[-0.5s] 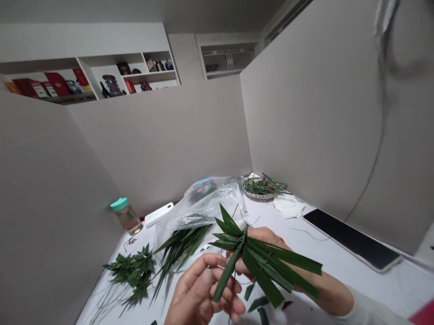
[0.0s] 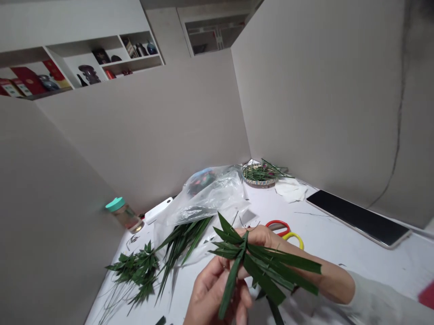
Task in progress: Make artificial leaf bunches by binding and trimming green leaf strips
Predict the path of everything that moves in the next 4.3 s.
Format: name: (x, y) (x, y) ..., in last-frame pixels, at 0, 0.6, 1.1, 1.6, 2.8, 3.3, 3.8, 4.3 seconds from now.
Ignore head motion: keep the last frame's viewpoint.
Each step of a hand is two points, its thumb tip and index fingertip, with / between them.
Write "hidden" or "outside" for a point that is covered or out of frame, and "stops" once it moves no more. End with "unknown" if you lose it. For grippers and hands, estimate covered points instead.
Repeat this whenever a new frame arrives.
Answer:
green woven leaf bunch: (244, 251) (225, 232) (229, 248) (244, 256) (255, 240) (257, 257) (243, 249) (240, 255)
left hand: (229, 269)/(242, 271) (216, 257)/(219, 254) (206, 273)/(219, 258) (217, 282)/(233, 269) (239, 297)/(232, 266) (242, 266)/(235, 257) (233, 259)/(232, 257) (238, 266)/(234, 269)
right hand: (230, 273)/(233, 273) (238, 238)/(233, 238) (227, 271)/(239, 276) (231, 286)/(249, 290) (249, 254)/(254, 269) (248, 278)/(250, 277) (244, 267)/(243, 223) (241, 262)/(232, 242)

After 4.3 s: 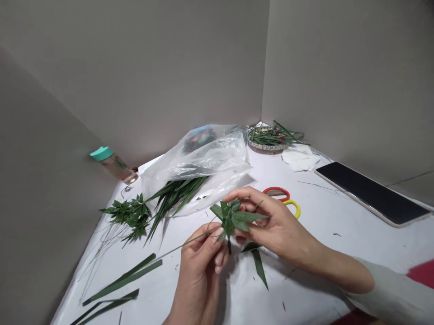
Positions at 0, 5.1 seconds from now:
green woven leaf bunch: (231, 218) (258, 239)
scissors with yellow and red handles: (279, 201) outside
left hand: (228, 229)/(223, 230) (174, 274)/(173, 258)
right hand: (232, 226)/(224, 204) outside/(296, 303)

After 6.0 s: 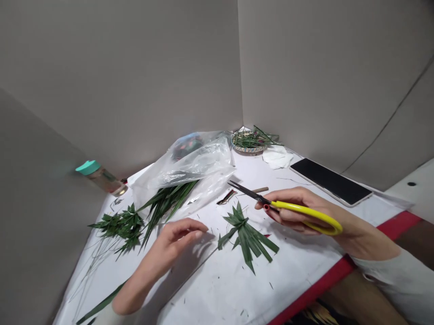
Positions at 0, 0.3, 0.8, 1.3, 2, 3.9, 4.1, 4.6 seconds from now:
green woven leaf bunch: (244, 233) (244, 233) (244, 232) (246, 227) (222, 231) (136, 195) (142, 189) (159, 188)
scissors with yellow and red handles: (278, 206) (277, 212) (277, 217) (265, 194) (223, 186) hidden (222, 250) (231, 250)
left hand: (203, 230)/(208, 233) (205, 238)/(209, 244) (222, 232)/(226, 241) (213, 239)/(224, 241) (168, 247)/(183, 242) (142, 203)/(154, 193) (161, 206)/(165, 190) (179, 206)/(175, 194)
right hand: (270, 212)/(256, 212) (271, 218)/(261, 216) (270, 224)/(260, 215) (253, 210)/(249, 187) (212, 216)/(205, 188) unknown

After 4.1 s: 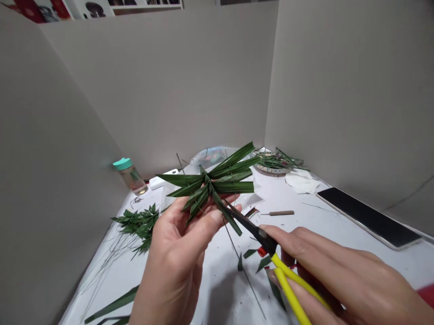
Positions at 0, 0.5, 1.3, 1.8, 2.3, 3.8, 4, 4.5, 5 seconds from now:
green woven leaf bunch: (209, 183) (216, 187) (220, 188) (222, 187) (224, 185) (226, 184) (214, 192) (229, 196) (234, 194)
scissors with yellow and red handles: (275, 257) (281, 261) (281, 264) (280, 264) (281, 264) (287, 270) (289, 271) (299, 281) (314, 298)
left hand: (225, 201)/(228, 188) (232, 206)/(227, 194) (232, 208)/(226, 193) (241, 211)/(228, 195) (241, 212)/(230, 199) (242, 211)/(232, 209) (237, 211)/(230, 210) (247, 220)/(238, 215) (252, 222)/(249, 224)
right hand: (297, 271)/(257, 238) (310, 273)/(284, 282) (305, 277)/(267, 253) (304, 278)/(266, 253) (303, 273)/(262, 253) (315, 280)/(270, 250) (312, 285)/(277, 250) (311, 298)/(286, 250) (339, 319)/(304, 315)

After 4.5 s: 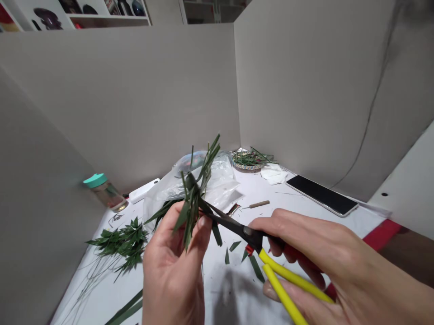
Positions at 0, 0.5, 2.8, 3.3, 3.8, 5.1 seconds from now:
green woven leaf bunch: (194, 191) (198, 189) (204, 192) (205, 191) (206, 186) (201, 188)
scissors with yellow and red handles: (262, 253) (268, 260) hidden hidden (274, 253) (267, 249)
left hand: (213, 209)/(206, 207) (217, 211)/(216, 213) (224, 214)/(224, 212) (225, 212)/(226, 211) (228, 213)/(232, 212) (197, 201)/(228, 191)
right hand: (271, 263)/(251, 230) (284, 270)/(262, 275) unknown

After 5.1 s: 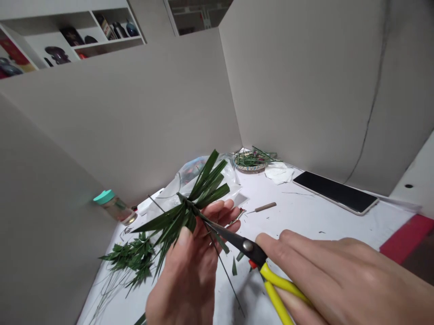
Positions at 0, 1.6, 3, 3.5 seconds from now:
green woven leaf bunch: (190, 205) (189, 209) (198, 200) (219, 215)
scissors with yellow and red handles: (264, 268) (268, 264) (270, 219) (267, 224)
left hand: (186, 219)/(219, 206) (187, 217)/(220, 212) (209, 211)/(218, 213) (234, 225)/(241, 234)
right hand: (294, 263)/(273, 280) (288, 262)/(275, 271) (284, 225)/(274, 225) (246, 212)/(230, 209)

